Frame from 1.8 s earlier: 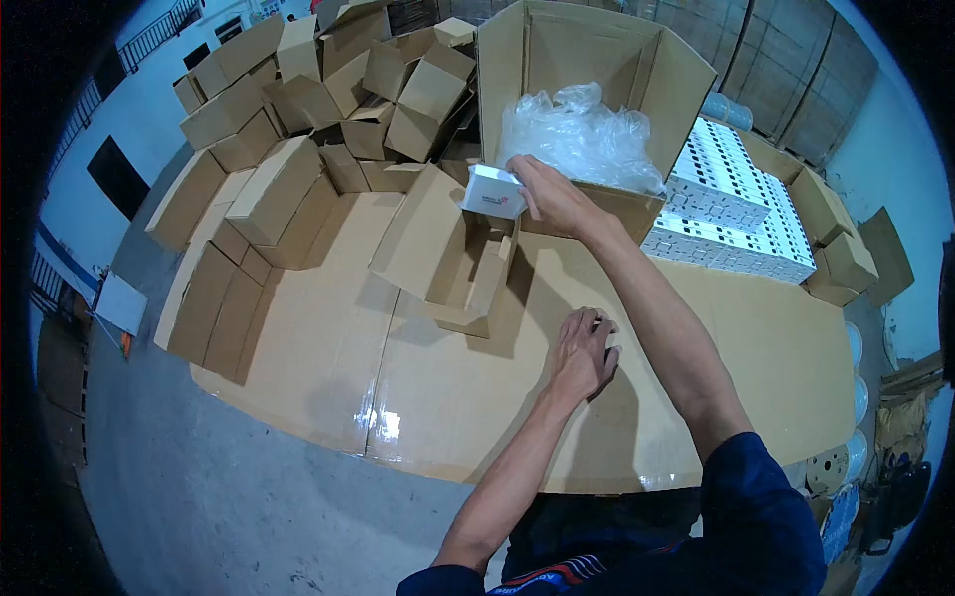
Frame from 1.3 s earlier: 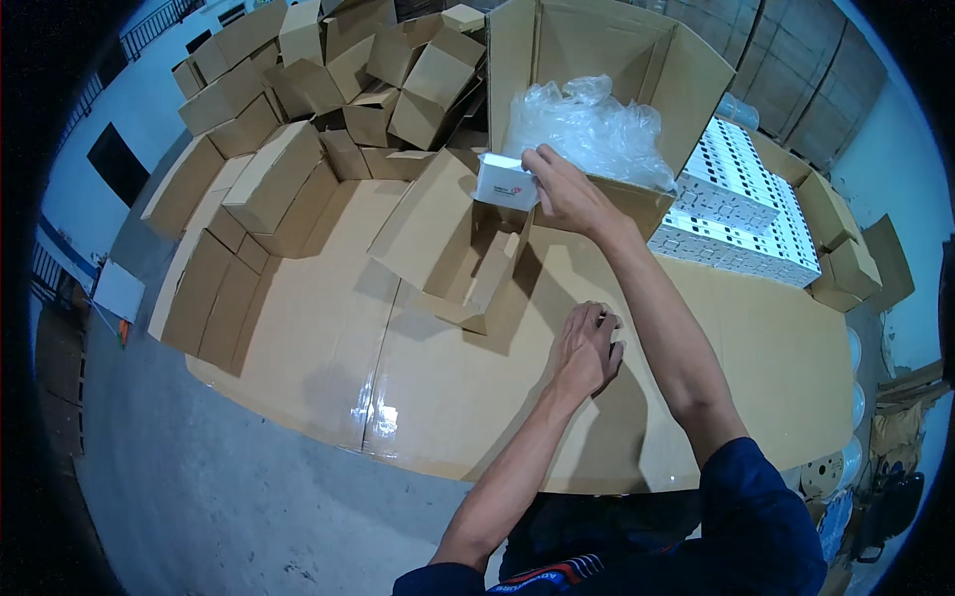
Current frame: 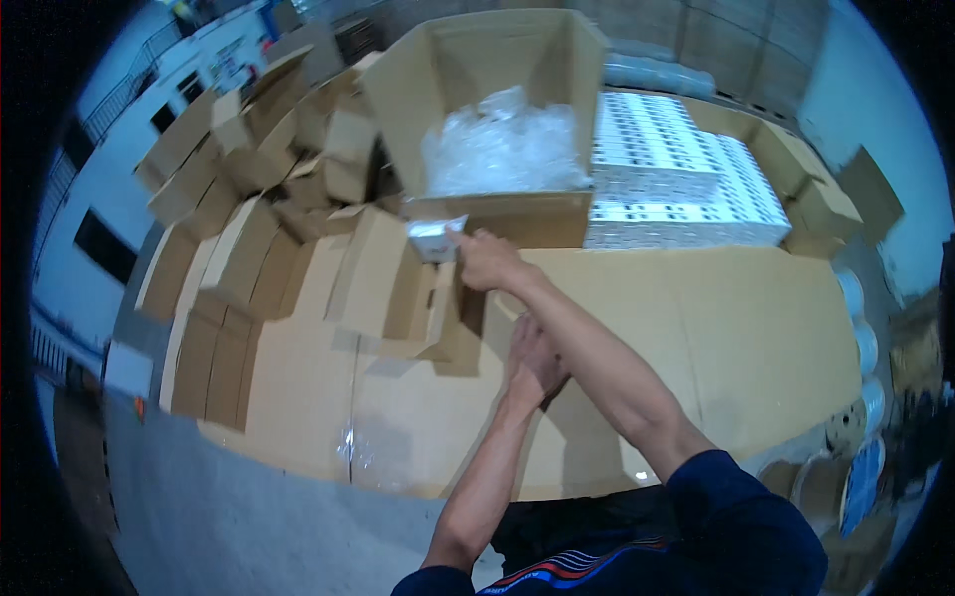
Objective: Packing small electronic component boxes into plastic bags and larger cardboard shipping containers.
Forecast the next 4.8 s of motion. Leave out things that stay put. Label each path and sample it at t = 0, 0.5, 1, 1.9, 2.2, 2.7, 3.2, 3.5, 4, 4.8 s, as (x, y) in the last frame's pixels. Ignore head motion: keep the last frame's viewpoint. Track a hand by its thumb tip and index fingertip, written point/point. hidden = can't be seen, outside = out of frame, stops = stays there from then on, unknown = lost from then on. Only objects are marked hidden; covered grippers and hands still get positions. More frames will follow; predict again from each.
white square component box with logo: hidden (713, 167) (713, 167) (637, 261) (572, 306) stops
clear plastic bag: hidden hidden hidden hidden hidden hidden hidden hidden (535, 77) (620, 237)
left hand: (569, 352)/(565, 322) (634, 310)/(631, 294) (653, 302)/(650, 288) (595, 304)/(596, 302) (564, 306)/(569, 303) (576, 313)/(565, 290) (555, 281)/(549, 269) (554, 117)/(544, 114) (561, 100)/(544, 92) (592, 225)/(583, 234)
right hand: (470, 270)/(446, 227) (745, 195)/(740, 176) (755, 175)/(755, 154) (680, 265)/(682, 246) (610, 320)/(612, 302) (614, 309)/(623, 296) (615, 324)/(624, 287) (624, 316)/(633, 280) (629, 292)/(633, 258) (674, 335)/(683, 293)

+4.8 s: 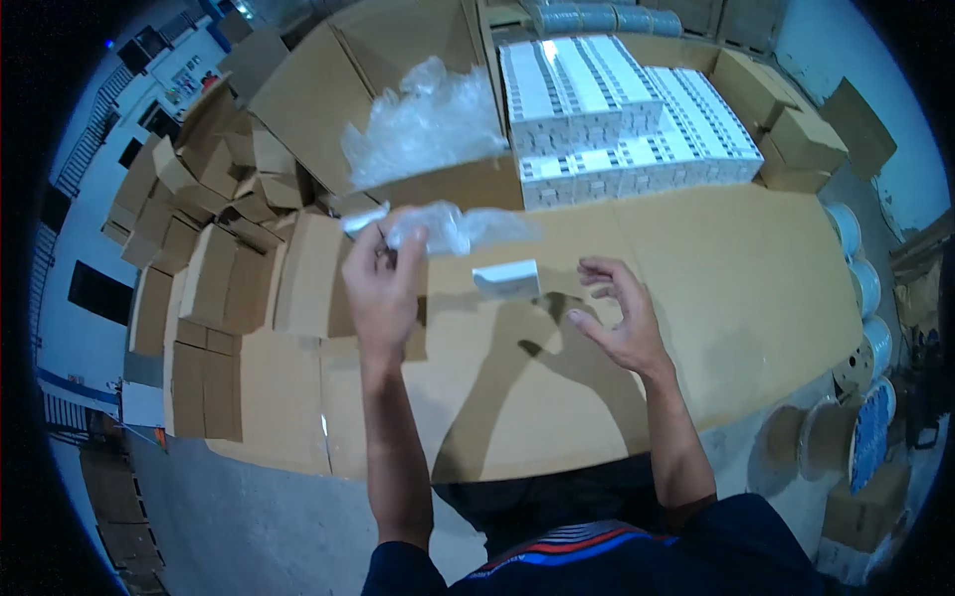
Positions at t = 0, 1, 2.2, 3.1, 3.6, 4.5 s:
clear plastic bag: (460, 229) (511, 363) (513, 376) (484, 346) (483, 343) (492, 343)
left hand: (417, 226)/(415, 236) (476, 364)/(472, 374) (454, 364)/(479, 369) (431, 359)/(441, 343) (431, 361)/(440, 343) (495, 364)/(488, 346)
right hand: (570, 323)/(583, 270) (543, 336)/(549, 339) (529, 372)/(504, 356) (531, 285)/(516, 243) (515, 354)/(512, 324) (503, 322)/(502, 324)

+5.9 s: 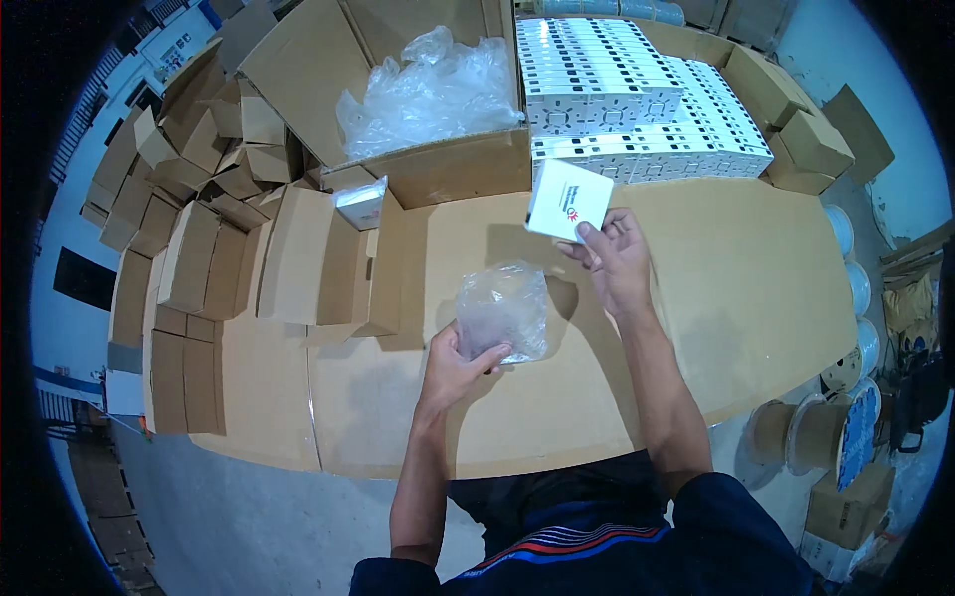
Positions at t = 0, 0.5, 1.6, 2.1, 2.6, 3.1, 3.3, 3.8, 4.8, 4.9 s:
white square component box with logo: (569, 201) (529, 244) (519, 279) (498, 261) (503, 260) (510, 270) (516, 269) (513, 275) (525, 266) (515, 228)
clear plastic bag: (503, 313) (504, 317) (518, 317) (504, 298) (502, 275) (507, 259) (511, 260) (513, 267) (530, 259) (521, 223)
left hand: (508, 348)/(497, 330) (507, 350)/(497, 331) (506, 300)/(503, 286) (477, 271)/(482, 260) (463, 254)/(475, 240) (467, 237)/(477, 221) (490, 248)/(492, 235) (480, 254)/(481, 246) (478, 317)/(459, 287) (473, 324)/(454, 294)
right hand: (574, 229)/(586, 219) (558, 254)/(570, 235) (545, 263)/(545, 244) (535, 259)/(535, 252) (550, 242)/(547, 238) (560, 228)/(558, 222) (548, 235)/(547, 216) (539, 243)/(534, 237) (508, 279)/(496, 262) (490, 254)/(481, 233)

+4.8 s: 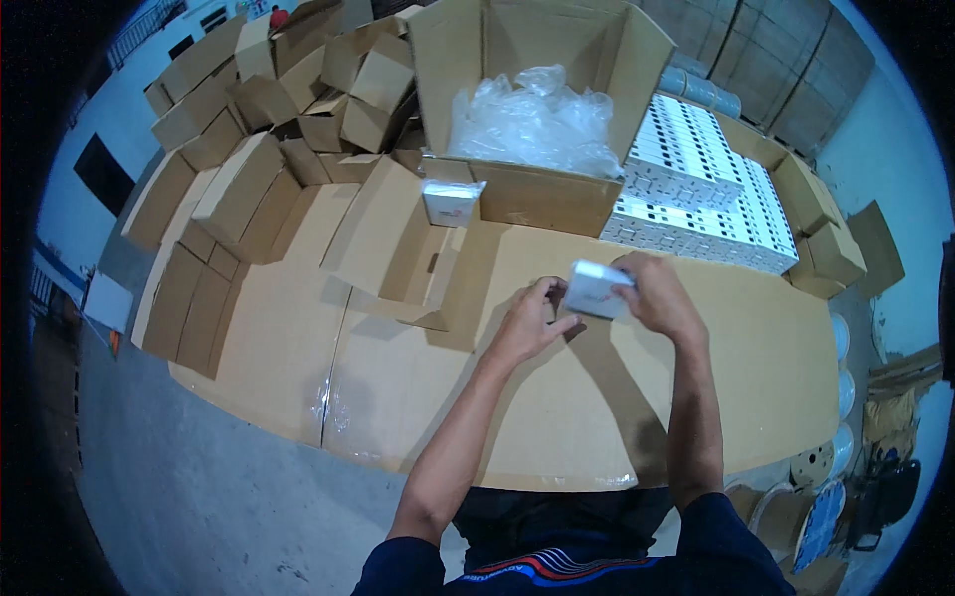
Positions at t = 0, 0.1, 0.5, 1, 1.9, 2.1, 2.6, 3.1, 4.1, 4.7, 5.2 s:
white square component box with logo: (597, 291) (599, 255) (476, 184) (440, 212) (449, 191) stops
clear plastic bag: (597, 288) (598, 254) (476, 184) (439, 209) (450, 187) stops
white square component box with logo: hidden hidden hidden hidden hidden hidden (778, 174) (768, 172) (608, 276) stops
left hand: (578, 316)/(565, 286) (567, 322)/(556, 291) (548, 331)/(541, 308) (542, 335)/(535, 312) (561, 322)/(559, 295) (599, 299)/(599, 276) (660, 282)/(663, 270) (667, 284)/(670, 272) (589, 263)/(597, 273) (597, 287)/(591, 265) (593, 219)/(590, 211)
right hand: (619, 288)/(613, 271) (613, 263)/(610, 244) (478, 203)/(479, 185) (435, 208)/(428, 193) (476, 230)/(471, 189) (597, 234)/(594, 226) (786, 184)/(794, 163) (778, 189)/(784, 169) (641, 291)/(643, 270) (630, 294)/(642, 279) (627, 302)/(645, 260)

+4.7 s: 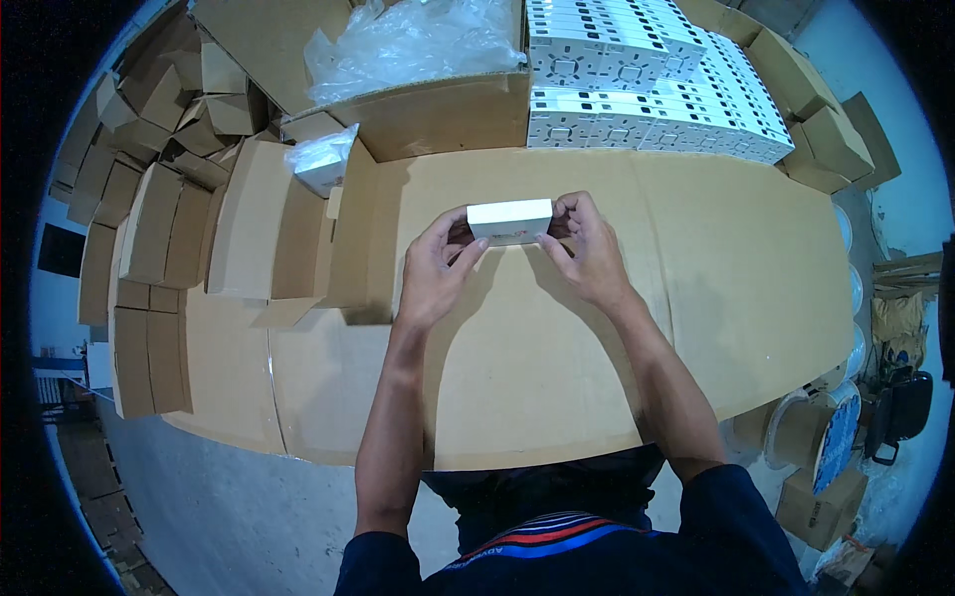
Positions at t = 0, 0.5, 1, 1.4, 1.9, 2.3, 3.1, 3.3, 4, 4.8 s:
clear plastic bag: hidden hidden hidden outside outside (494, 265) (531, 288) (537, 288) (548, 259) (535, 274)
left hand: (485, 241)/(476, 210) (416, 159)/(425, 144) outside outside outside (466, 238)/(465, 221) (474, 279)/(474, 274) (524, 300)/(514, 275) (516, 286)/(517, 268) (498, 285)/(499, 274)
right hand: (543, 238)/(556, 215) (535, 254)/(555, 185) (547, 242)/(563, 172) (559, 217)/(574, 150) (569, 252)/(588, 179) (582, 292)/(607, 226) (567, 291)/(562, 287) (569, 290)/(565, 287) (582, 261)/(571, 253) (569, 301)/(569, 265)

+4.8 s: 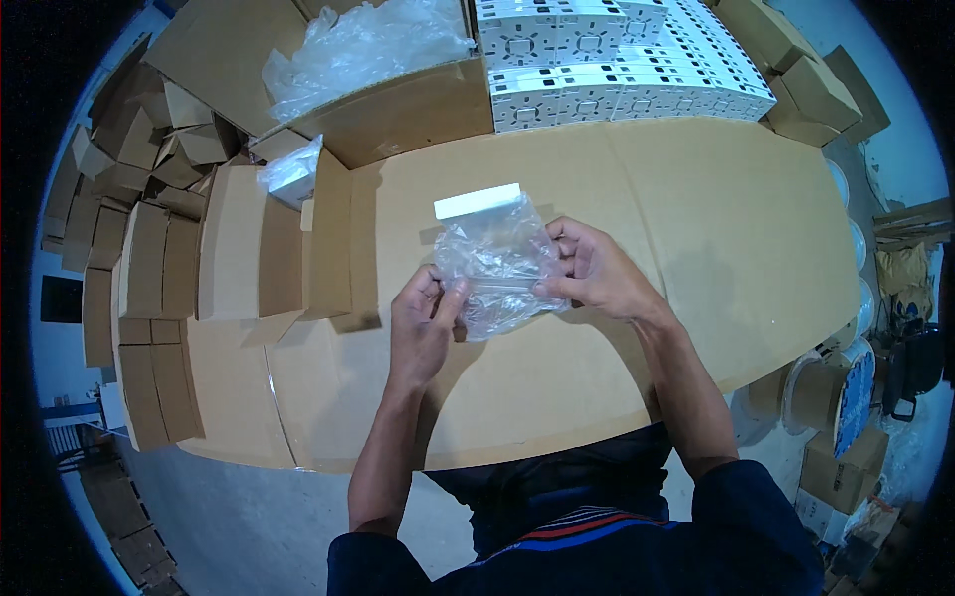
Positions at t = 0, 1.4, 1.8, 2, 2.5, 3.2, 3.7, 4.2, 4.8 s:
white square component box with logo: (479, 207) (479, 207) (479, 207) (479, 207) (479, 207) (525, 148) (485, 185) (489, 212) (482, 239)
clear plastic bag: (498, 268) (451, 296) (471, 293) (472, 297) (485, 284) (458, 268) (464, 273) (465, 282) (480, 302)
left hand: (461, 284)/(463, 272) (483, 323)/(468, 304) (491, 329)/(475, 304) (492, 327)/(478, 300) (488, 323)/(472, 294) (462, 304)/(446, 284) (468, 309)/(455, 288) (468, 310)/(456, 290) (452, 264)/(455, 249)
right hand: (536, 292)/(533, 254) (477, 345)/(442, 307) (491, 331)/(418, 234) (490, 339)/(391, 233) (530, 181)/(494, 124) (536, 174)/(551, 150) (520, 196)/(543, 178) (512, 210)/(532, 186) (502, 226)/(512, 202)

